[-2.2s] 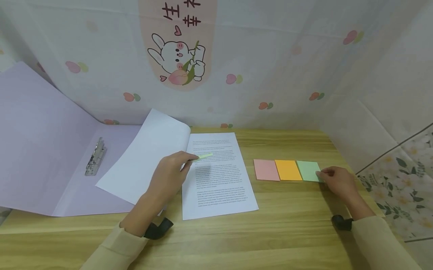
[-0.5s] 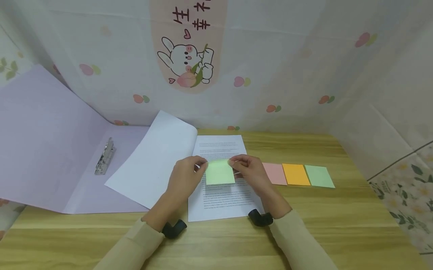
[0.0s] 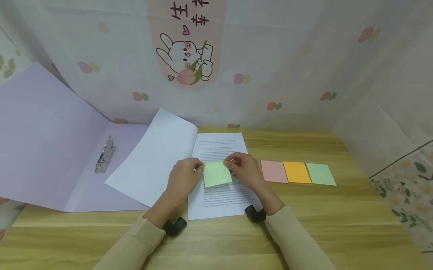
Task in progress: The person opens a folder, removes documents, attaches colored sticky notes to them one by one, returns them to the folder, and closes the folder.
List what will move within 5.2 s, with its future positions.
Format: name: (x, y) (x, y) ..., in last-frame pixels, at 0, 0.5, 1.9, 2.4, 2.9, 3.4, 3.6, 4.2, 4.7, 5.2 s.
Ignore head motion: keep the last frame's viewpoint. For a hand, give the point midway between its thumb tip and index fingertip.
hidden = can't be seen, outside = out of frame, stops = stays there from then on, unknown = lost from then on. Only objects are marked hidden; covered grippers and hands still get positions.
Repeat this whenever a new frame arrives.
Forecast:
green sticky note: (217, 174) (216, 175) (211, 176) (212, 177) (214, 178) (208, 184) (206, 183) (211, 178) (213, 180) (211, 183)
left hand: (205, 167) (204, 170) (202, 168) (207, 171) (205, 175) (206, 174) (206, 174) (207, 176) (207, 177) (203, 178)
right hand: (227, 163) (225, 167) (223, 168) (223, 169) (224, 167) (212, 175) (211, 178) (218, 177) (219, 178) (230, 188)

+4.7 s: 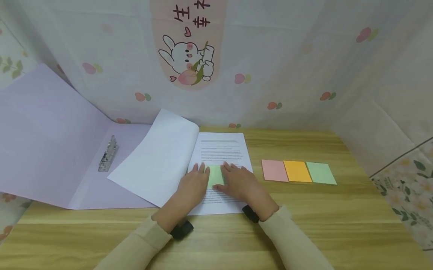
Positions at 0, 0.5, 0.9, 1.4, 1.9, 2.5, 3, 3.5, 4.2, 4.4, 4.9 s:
stack of printed white pages: (219, 173) (219, 173) (219, 173) (211, 174) (209, 174) (208, 174) (211, 174) (220, 174) stops
left hand: (208, 176) (204, 177) (136, 162) (123, 164) (121, 172) (129, 160) (165, 167) (213, 183) (231, 195) (238, 199) (240, 210)
right hand: (220, 177) (231, 186) (243, 196) (242, 199) unknown

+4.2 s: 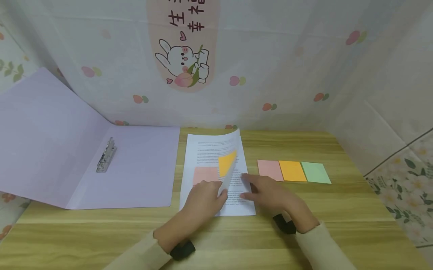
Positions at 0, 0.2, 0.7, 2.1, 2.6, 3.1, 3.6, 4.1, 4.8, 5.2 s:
left hand: (226, 194) (233, 198) (235, 209) (190, 159) (188, 158) (194, 161) (188, 160) (185, 162) (129, 183) (132, 186)
right hand: (244, 186) (251, 171) (243, 190) (243, 195) unknown

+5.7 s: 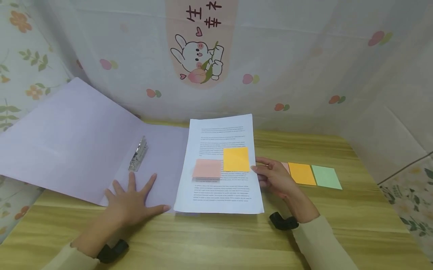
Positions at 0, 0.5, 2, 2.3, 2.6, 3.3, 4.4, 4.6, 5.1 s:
stack of printed white pages: (220, 164) (220, 167) (222, 172) stops
lavender folder with metal clip: (127, 155) (153, 161) (178, 166) stops
left hand: (163, 191) (175, 196) (179, 194) (181, 196) (179, 196) (179, 197) (190, 155) stops
right hand: (254, 164) (253, 166) (254, 166) (256, 166) (254, 170) (225, 203) unknown

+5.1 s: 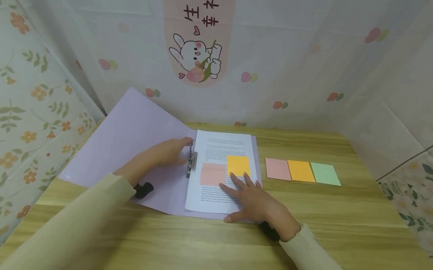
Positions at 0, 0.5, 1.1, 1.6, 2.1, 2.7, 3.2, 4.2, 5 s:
lavender folder with metal clip: (181, 167) (181, 167) (181, 167) (181, 167) (181, 167) (181, 167) (183, 166) (188, 166) (223, 164)
left hand: (191, 151) (189, 167) (190, 182) (193, 189) (192, 188) (178, 174) unknown

